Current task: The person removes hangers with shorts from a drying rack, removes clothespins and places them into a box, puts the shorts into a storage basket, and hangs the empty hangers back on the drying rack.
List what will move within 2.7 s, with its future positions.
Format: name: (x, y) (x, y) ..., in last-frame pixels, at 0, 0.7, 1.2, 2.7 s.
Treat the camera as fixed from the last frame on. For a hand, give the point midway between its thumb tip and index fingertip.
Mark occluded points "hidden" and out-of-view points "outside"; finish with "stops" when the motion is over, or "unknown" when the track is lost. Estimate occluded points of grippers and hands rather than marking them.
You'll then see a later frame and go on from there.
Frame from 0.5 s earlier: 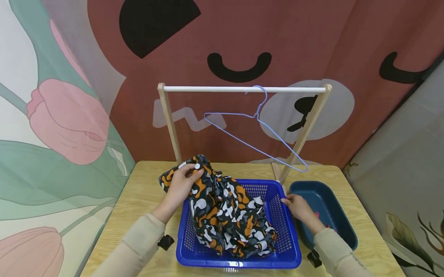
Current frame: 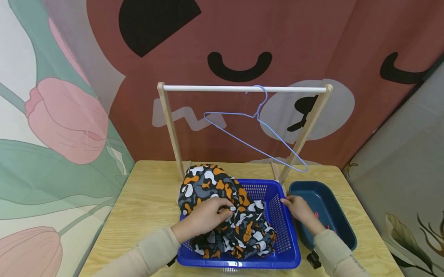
orange, grey and black camouflage shorts: (223, 212) (225, 216) (225, 218) (233, 226)
left hand: (236, 212) (234, 249) (219, 190) (243, 216)

